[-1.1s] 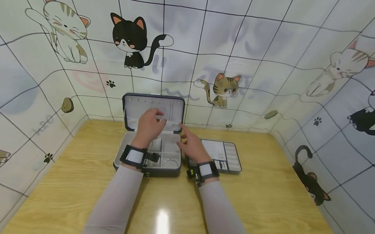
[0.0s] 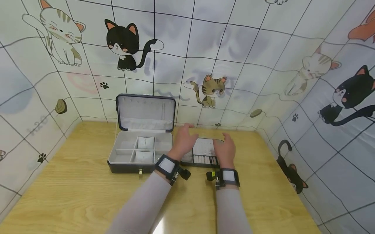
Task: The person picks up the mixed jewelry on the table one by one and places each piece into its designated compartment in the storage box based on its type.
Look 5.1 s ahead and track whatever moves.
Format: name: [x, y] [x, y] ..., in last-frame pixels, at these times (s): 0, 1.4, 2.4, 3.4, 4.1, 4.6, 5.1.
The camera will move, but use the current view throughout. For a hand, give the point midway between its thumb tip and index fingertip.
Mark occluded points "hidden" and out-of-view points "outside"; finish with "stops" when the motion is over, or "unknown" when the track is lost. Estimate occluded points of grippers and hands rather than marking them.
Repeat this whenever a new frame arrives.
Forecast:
gray compartmented jewelry tray: [203, 153] [204, 152] [203, 152] [204, 152] [205, 149] [208, 146] [207, 143]
left hand: [198, 129] [196, 143] [195, 147] [196, 147] [197, 145] [196, 138] [193, 134]
right hand: [221, 136] [224, 151] [226, 151] [226, 150] [227, 148] [230, 145] [229, 143]

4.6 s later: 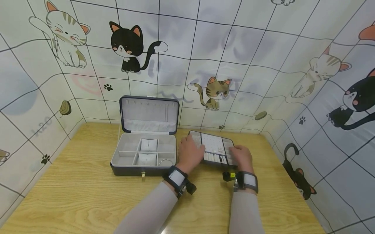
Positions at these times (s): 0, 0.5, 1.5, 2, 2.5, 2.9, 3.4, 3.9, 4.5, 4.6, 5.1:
gray compartmented jewelry tray: [212, 149] [212, 146] [208, 143] [210, 143] [209, 144] [203, 142] [197, 142] [193, 143] [185, 144] [184, 144] [178, 144]
left hand: [199, 140] [197, 136] [193, 134] [194, 136] [191, 139] [184, 137] [176, 138] [166, 138] [158, 141] [157, 141] [150, 139]
right hand: [234, 148] [234, 146] [230, 142] [232, 141] [231, 141] [228, 138] [222, 138] [218, 138] [211, 138] [210, 138] [204, 140]

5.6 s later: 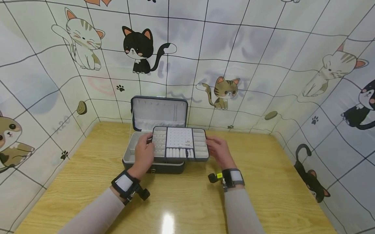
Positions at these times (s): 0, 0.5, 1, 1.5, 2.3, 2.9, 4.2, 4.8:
gray compartmented jewelry tray: [180, 143] [175, 142] [170, 142] [167, 142] [161, 142] [159, 142] [157, 143] [156, 145]
left hand: [154, 138] [149, 136] [144, 135] [141, 136] [135, 135] [132, 135] [130, 137] [129, 137]
right hand: [207, 139] [204, 139] [200, 140] [197, 140] [192, 142] [189, 143] [187, 144] [184, 144]

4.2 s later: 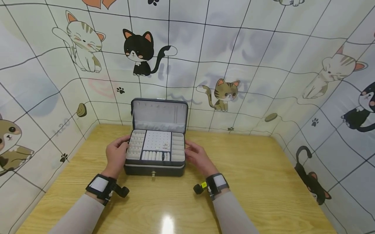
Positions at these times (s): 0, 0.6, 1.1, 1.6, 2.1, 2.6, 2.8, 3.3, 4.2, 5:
left hand: [130, 139] [129, 139] [129, 139] [130, 139] [132, 141] [132, 142] [132, 142] [134, 143] [136, 146] [144, 145]

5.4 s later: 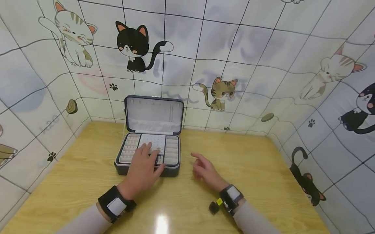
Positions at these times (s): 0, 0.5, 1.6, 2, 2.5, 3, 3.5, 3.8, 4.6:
navy jewelry box's hinged lid: [154, 115] [154, 115] [154, 115] [154, 115] [154, 115] [154, 116] [153, 117] [152, 119] [150, 128]
left hand: [163, 157] [165, 160] [166, 158] [157, 142] [140, 123] [133, 120] [127, 119] [127, 121] [134, 134]
right hand: [194, 159] [203, 157] [200, 156] [189, 141] [179, 133] [180, 133] [181, 133] [181, 134] [181, 138]

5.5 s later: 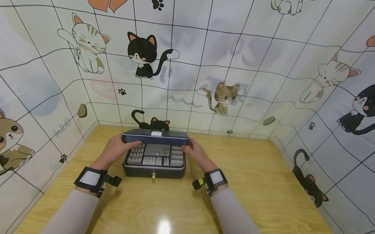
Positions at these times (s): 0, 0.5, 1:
left hand: [139, 140] [139, 144] [141, 149]

